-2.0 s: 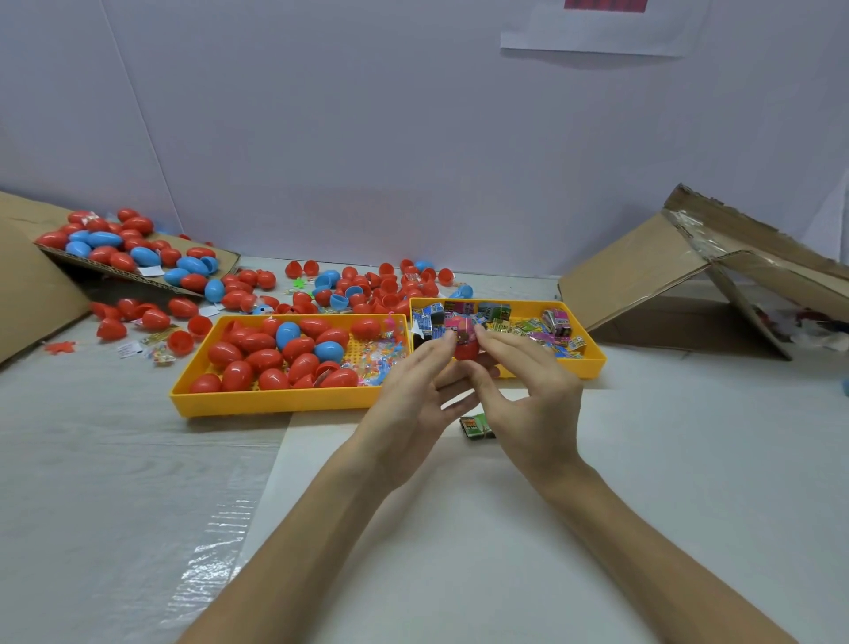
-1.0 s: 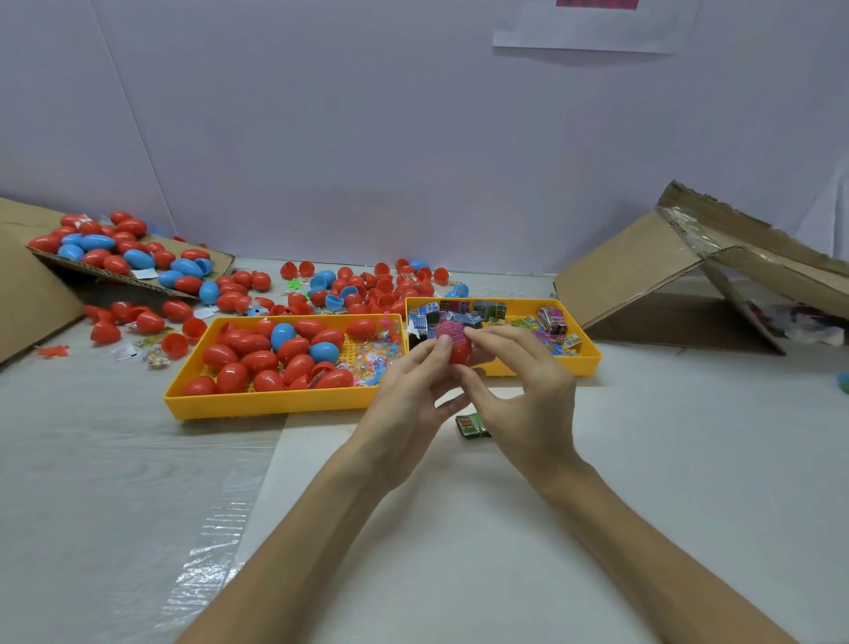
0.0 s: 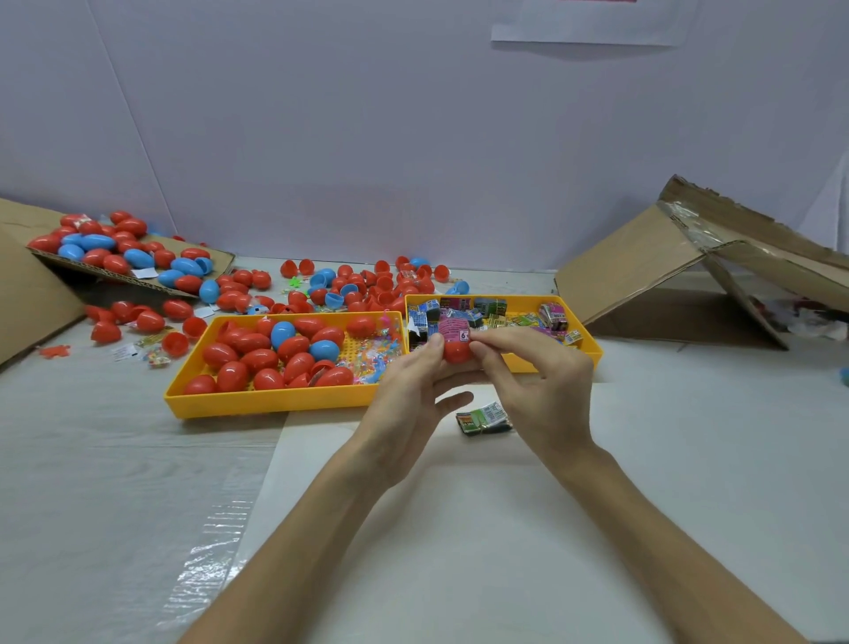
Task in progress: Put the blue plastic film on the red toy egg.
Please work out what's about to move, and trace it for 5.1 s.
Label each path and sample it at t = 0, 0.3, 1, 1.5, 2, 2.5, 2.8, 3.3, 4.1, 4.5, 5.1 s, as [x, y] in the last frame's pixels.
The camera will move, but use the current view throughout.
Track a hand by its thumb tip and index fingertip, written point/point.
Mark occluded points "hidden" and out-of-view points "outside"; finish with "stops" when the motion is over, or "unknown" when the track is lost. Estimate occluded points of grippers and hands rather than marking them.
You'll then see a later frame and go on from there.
left hand: [439, 332]/[478, 348] [445, 333]/[478, 357] [440, 326]/[475, 328] [453, 337]/[477, 336] [450, 333]/[474, 327] [455, 342]/[478, 335] [454, 346]/[458, 319] [447, 340]/[459, 312] [450, 338]/[457, 308] [442, 331]/[460, 319] [447, 342]/[451, 324]
right hand: [482, 340]/[479, 328] [488, 343]/[485, 339] [464, 353]/[471, 320] [467, 357]/[478, 322] [466, 352]/[472, 311] [473, 358]/[475, 330] [471, 347]/[477, 303] [467, 348]/[467, 317] [485, 333]/[472, 313] [481, 334]/[474, 317] [473, 341]/[477, 329]

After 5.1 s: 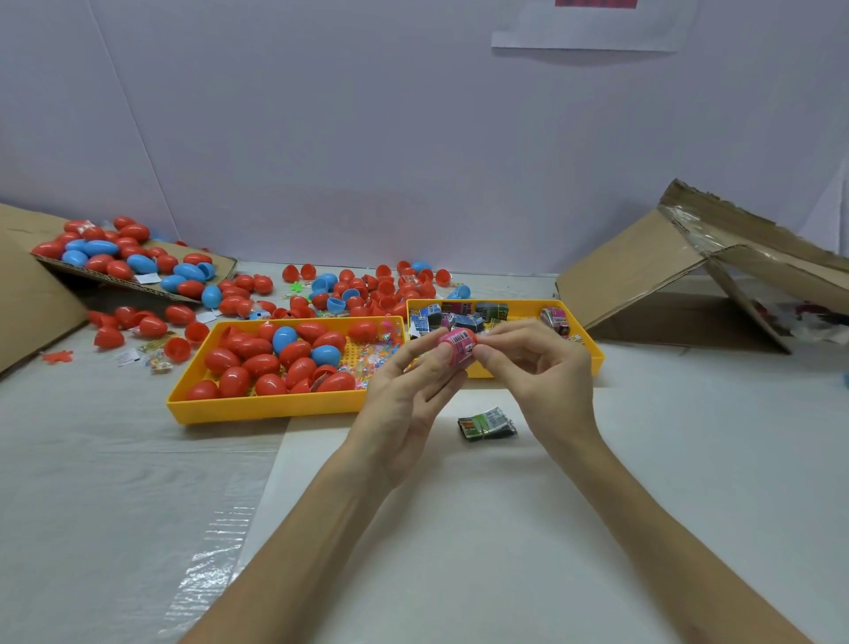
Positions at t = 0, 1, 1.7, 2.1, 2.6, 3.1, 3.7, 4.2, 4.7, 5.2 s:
red toy egg: [456, 345] [460, 354] [468, 360] [470, 360] [459, 351] [461, 350] [474, 362] [474, 362] [480, 373] [465, 347]
pink plastic film sleeve: [459, 344] [464, 349] [473, 356] [476, 356] [459, 351] [464, 349] [480, 358] [480, 357] [483, 366] [468, 344]
left hand: [449, 348]/[453, 329] [472, 361]/[458, 345] [471, 360]/[464, 351] [469, 358]/[465, 350] [443, 335]/[468, 340] [448, 337]/[469, 333] [481, 368]/[481, 344] [479, 372]/[477, 341] [502, 394]/[484, 344] [455, 342]/[469, 327]
right hand: [474, 346]/[478, 335] [481, 360]/[477, 366] [488, 362]/[485, 367] [486, 362]/[485, 368] [456, 365]/[464, 338] [467, 357]/[465, 337] [482, 342]/[477, 352] [489, 344]/[479, 354] [487, 344]/[482, 362] [480, 346]/[475, 329]

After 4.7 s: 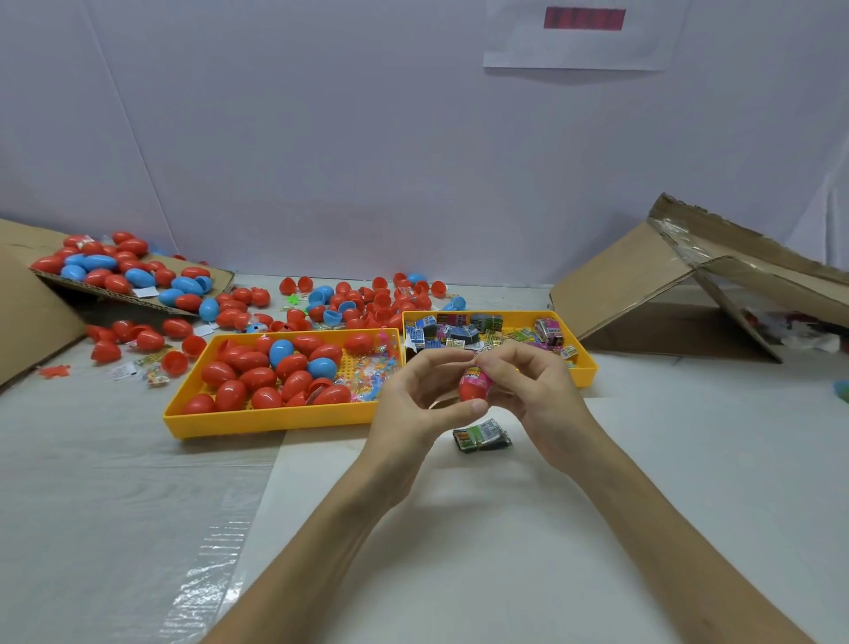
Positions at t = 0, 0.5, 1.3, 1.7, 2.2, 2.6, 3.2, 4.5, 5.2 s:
red toy egg: [474, 385] [459, 359] [458, 366] [460, 366] [456, 371] [498, 349] hidden hidden hidden
pink plastic film sleeve: [476, 378] [461, 357] [461, 362] [464, 364] [463, 373] [502, 357] hidden hidden hidden
stack of green printed film sleeves: [480, 437] [480, 437] [480, 437] [480, 437] [480, 437] [483, 436] [483, 435] [463, 421] [462, 414]
left hand: [495, 406]/[477, 356] [448, 355]/[462, 340] [459, 363]/[454, 352] [458, 365]/[457, 351] [441, 344]/[459, 363] [495, 437]/[491, 417] [444, 394]/[467, 390] [342, 350]/[348, 350] [337, 331]/[339, 335]
right hand: [480, 356]/[476, 374] [473, 358]/[469, 341] [476, 365]/[471, 366] [474, 364]/[468, 373] [459, 380]/[452, 352] [507, 344]/[494, 343] [530, 362]/[524, 363] [482, 426]/[471, 421] [475, 424]/[474, 422]

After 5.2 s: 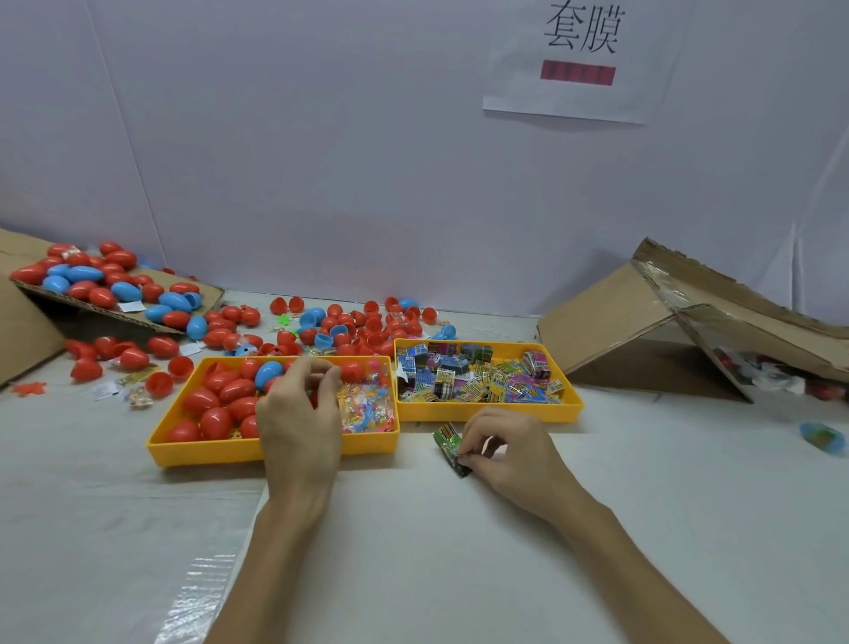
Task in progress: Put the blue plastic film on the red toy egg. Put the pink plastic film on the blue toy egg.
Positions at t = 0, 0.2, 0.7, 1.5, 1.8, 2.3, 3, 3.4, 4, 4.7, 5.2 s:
red toy egg: hidden hidden hidden [434, 464] [430, 448] [427, 446] [427, 440] [428, 439] [429, 442] [427, 460] [426, 459]
stack of green printed film sleeves: [452, 449] [451, 454] [457, 476] [466, 463] [467, 471] stops
green printed film sleeve: hidden hidden hidden [482, 456] [481, 438] [478, 444] [480, 443] [475, 436] [469, 434] [473, 433] [475, 445]
left hand: [333, 363]/[334, 366] [413, 384]/[417, 394] [460, 472]/[458, 445] [485, 462]/[471, 435] [476, 426]/[477, 454] [472, 425]/[477, 443] [461, 428]/[473, 425] [462, 427]/[482, 420] [465, 426]/[488, 437] [459, 417]/[473, 430] unknown
right hand: [464, 458]/[464, 457] [466, 461]/[464, 459] [465, 475]/[464, 470] [484, 441]/[486, 436] [476, 430]/[477, 425] [476, 427]/[474, 415] [477, 397]/[471, 438] [472, 417]/[460, 397] [471, 433]/[462, 407] [481, 434]/[482, 432] [485, 435]/[487, 432]

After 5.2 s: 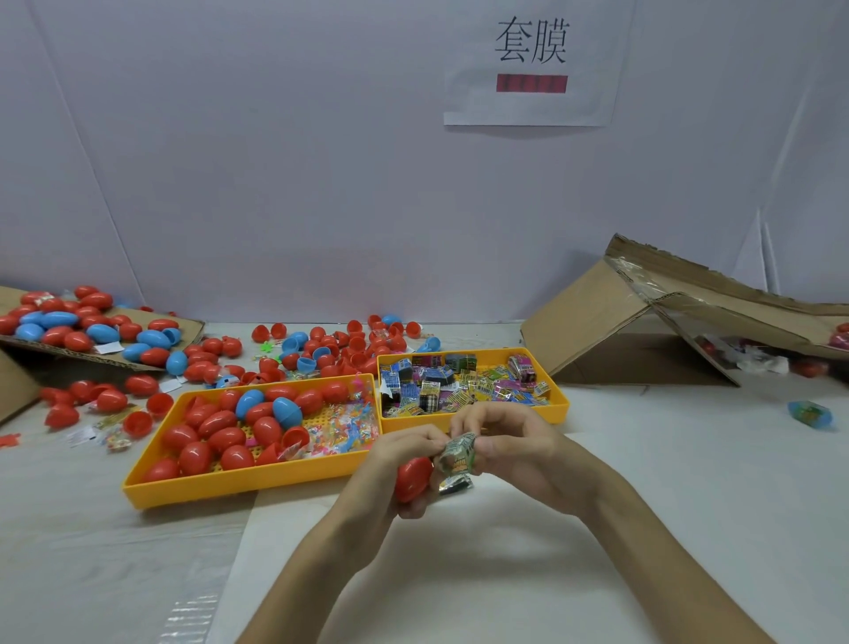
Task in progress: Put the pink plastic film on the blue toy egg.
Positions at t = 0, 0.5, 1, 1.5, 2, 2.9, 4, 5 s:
red toy egg: [408, 473] [407, 472] [405, 473] [400, 422] [413, 411] [414, 404] [428, 423] [428, 430]
green printed film sleeve: [456, 454] [449, 451] [443, 462] [448, 410] [445, 406] [450, 398] [449, 409] [446, 423]
right hand: [465, 443]/[468, 440] [461, 441]/[456, 442] [455, 441]/[442, 454] [478, 430]/[454, 404] [473, 426]/[446, 401] [479, 418]/[455, 397] [464, 412]/[460, 390] [457, 423]/[454, 414]

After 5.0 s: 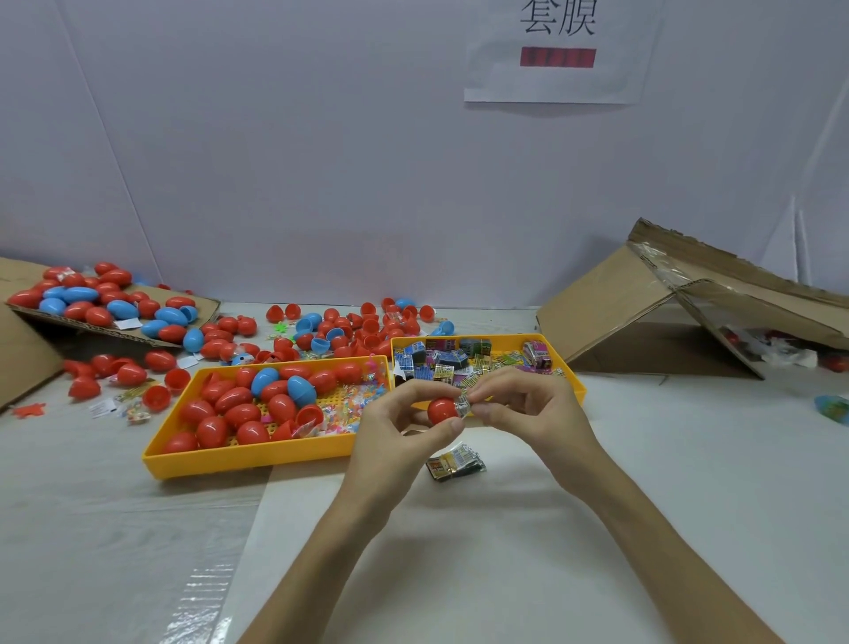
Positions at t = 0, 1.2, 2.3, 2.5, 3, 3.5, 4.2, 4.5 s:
red toy egg: [443, 412] [441, 393] [424, 380] [422, 378] [437, 384] [440, 385] stops
green printed film sleeve: [462, 405] [444, 379] [422, 363] [423, 361] [436, 367] [439, 368] stops
left hand: [467, 418]/[462, 392] [446, 396]/[439, 372] [432, 387]/[413, 358] [434, 386]/[411, 354] [444, 395]/[431, 378] [441, 393]/[431, 375] [433, 388]/[443, 378] [432, 382]/[453, 374]
right hand: [472, 405]/[469, 396] [442, 414]/[448, 376] [431, 401]/[436, 369] [429, 404]/[438, 368] [443, 403]/[450, 371] [443, 403]/[455, 366] stops

